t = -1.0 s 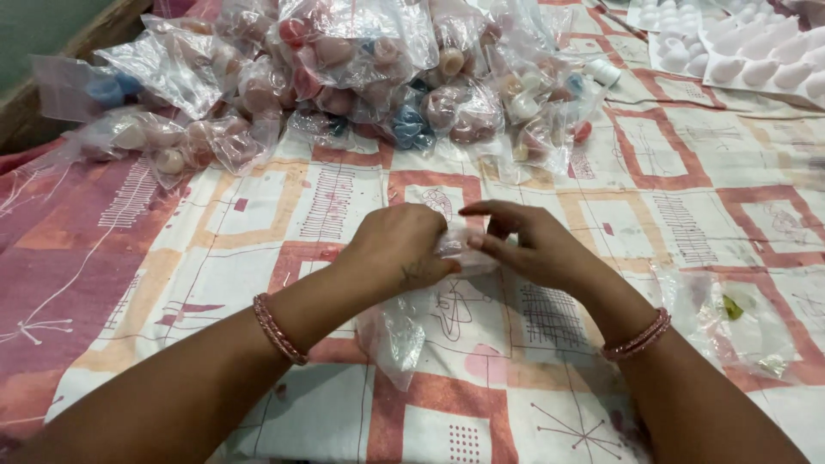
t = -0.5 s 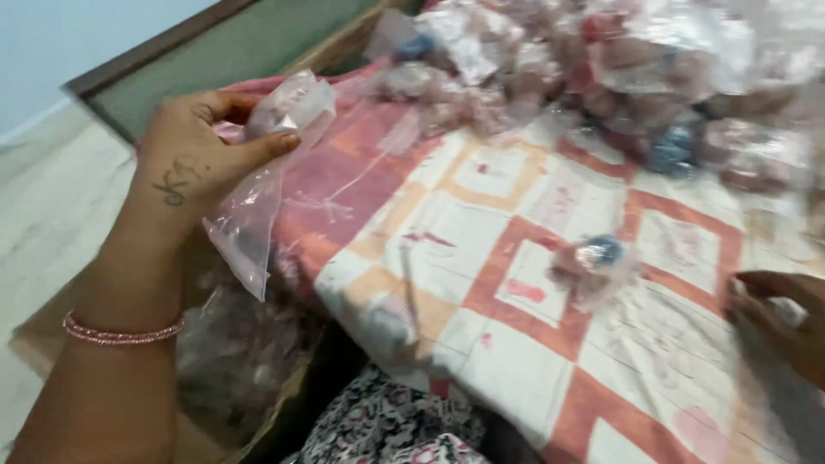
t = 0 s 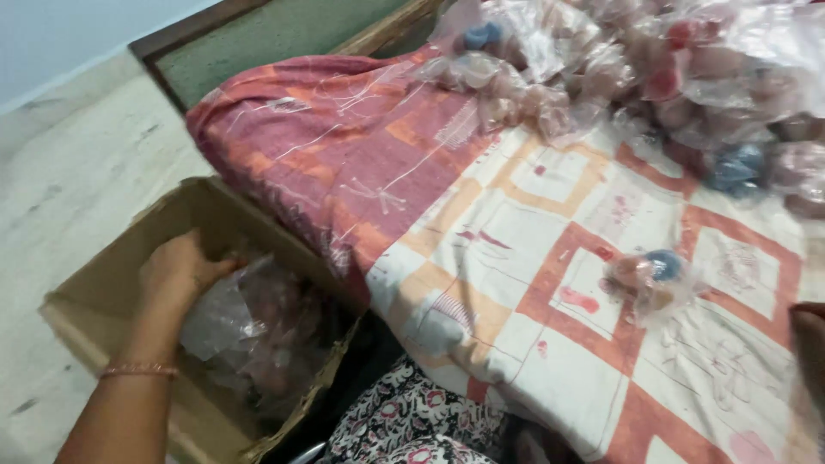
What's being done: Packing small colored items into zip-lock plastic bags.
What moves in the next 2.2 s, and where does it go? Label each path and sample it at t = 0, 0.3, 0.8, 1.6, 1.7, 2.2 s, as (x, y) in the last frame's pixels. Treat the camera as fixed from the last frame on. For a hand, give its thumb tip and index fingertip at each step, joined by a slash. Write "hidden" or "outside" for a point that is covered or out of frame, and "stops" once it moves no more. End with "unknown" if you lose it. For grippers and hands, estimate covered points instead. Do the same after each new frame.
empty clear zip-lock bag: hidden (204, 298) (533, 352) (630, 352) (628, 353) (654, 347)
left hand: (240, 261)/(200, 243) (252, 222)/(233, 207) (648, 346)/(615, 298) (715, 346)/(683, 329) (715, 348)/(683, 329) (727, 343)/(688, 321)
right hand: (727, 310)/(731, 305) (771, 324)/(772, 316) (764, 338)/(762, 328) (716, 336)/(698, 335) (717, 338)/(701, 338) (751, 337)/(747, 339)

